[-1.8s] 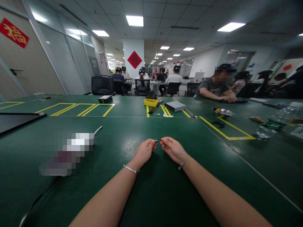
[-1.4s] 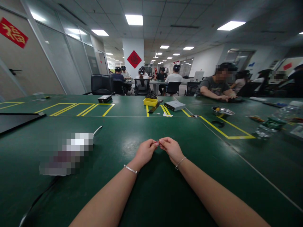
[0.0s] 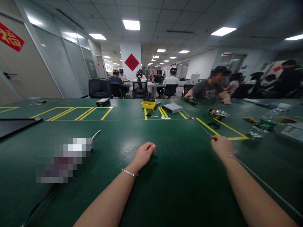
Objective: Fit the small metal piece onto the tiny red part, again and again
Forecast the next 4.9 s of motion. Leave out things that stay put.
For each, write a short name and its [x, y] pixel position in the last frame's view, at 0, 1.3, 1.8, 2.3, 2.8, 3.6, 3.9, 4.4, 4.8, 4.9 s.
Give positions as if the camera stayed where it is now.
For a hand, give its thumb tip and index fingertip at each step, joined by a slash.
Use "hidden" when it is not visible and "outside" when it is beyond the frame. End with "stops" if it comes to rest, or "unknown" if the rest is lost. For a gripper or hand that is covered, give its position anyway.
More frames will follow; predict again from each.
tiny red part: hidden [235, 153] [235, 153] [235, 153] [235, 153] hidden hidden hidden [160, 148] [161, 148]
small metal piece: hidden [239, 156] [213, 154] [185, 152] [157, 150] [152, 146] [154, 145] stops
left hand: [154, 146]/[155, 150] [159, 158]/[160, 147] [158, 156]/[162, 151] [158, 156]/[162, 151] [161, 158]/[159, 148] [154, 147]/[154, 144] stops
right hand: [212, 140]/[209, 140] [169, 155]/[165, 146] [231, 148]/[239, 148] [233, 151]/[235, 151] [161, 147]/[161, 145] unknown

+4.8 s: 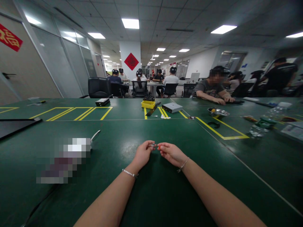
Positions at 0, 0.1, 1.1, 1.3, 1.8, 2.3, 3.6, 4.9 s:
left hand: [153, 148]/[155, 143] [154, 149]/[155, 144] [156, 149]/[157, 145] [157, 150]/[158, 146] [157, 149]/[158, 148] [156, 149]/[157, 147] [153, 149]/[154, 143] [149, 150]/[150, 140]
right hand: [160, 147]/[159, 145] [161, 145]/[160, 146] [161, 142]/[161, 147] [160, 143]/[160, 146] [160, 142]/[158, 147] [157, 145]/[155, 146] [218, 137]/[220, 134] unknown

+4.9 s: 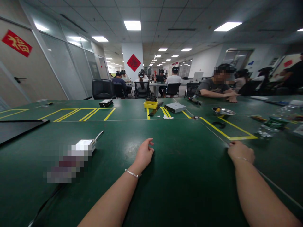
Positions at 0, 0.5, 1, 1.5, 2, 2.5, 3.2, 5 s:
tiny red part: hidden [234, 150] [234, 150] [211, 149] [187, 148] [163, 147] [161, 147] hidden
small metal piece: hidden hidden [152, 142] [154, 145] [155, 147] [157, 147] [156, 148] hidden
left hand: [152, 150]/[153, 140] [154, 145]/[155, 144] [151, 140]/[154, 142] [153, 143]/[155, 144] [158, 151]/[157, 146] [156, 144]/[158, 147] [159, 151]/[158, 146] [152, 149]/[154, 144]

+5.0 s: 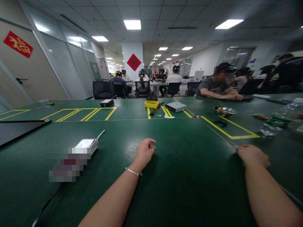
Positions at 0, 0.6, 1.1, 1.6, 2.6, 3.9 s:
small metal piece: hidden [242, 151] [242, 151] hidden hidden [157, 144]
left hand: [153, 148]/[155, 143] [159, 149]/[158, 140] [158, 151]/[159, 142] [154, 153]/[160, 148] [157, 152]/[161, 151] [159, 145]/[158, 143]
right hand: [241, 149]/[241, 150] [179, 142]/[177, 135] [207, 139]/[211, 134] [234, 148]/[234, 147] [221, 140]/[221, 141] [219, 146]/[217, 147]

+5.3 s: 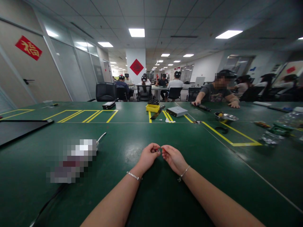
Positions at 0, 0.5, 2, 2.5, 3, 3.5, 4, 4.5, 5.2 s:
tiny red part: hidden [161, 148] hidden hidden [248, 160] stops
small metal piece: [158, 149] [159, 149] hidden hidden [253, 162] [253, 162] hidden hidden [159, 152]
left hand: [159, 154]/[160, 149] [161, 150]/[161, 149] [152, 153]/[159, 146] [152, 155]/[158, 150] [154, 154]/[158, 150] [160, 158]/[161, 146] [155, 158]/[161, 152] [157, 156]/[161, 152] [160, 155]/[162, 152]
right hand: [164, 147]/[163, 148] [162, 149]/[162, 149] [215, 143]/[214, 143] [245, 158]/[253, 163] [226, 141]/[223, 139] [180, 147]/[178, 143] [242, 159]/[247, 158] [231, 149]/[231, 150] [183, 145]/[183, 143]

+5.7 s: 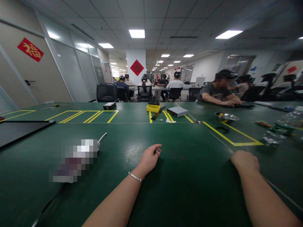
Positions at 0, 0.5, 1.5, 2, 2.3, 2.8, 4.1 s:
left hand: [159, 153]/[161, 146] [160, 151]/[162, 147] [158, 154]/[163, 151] [160, 153]/[163, 150] [159, 154]/[161, 150] [160, 149]/[163, 151] [164, 153]/[164, 155]

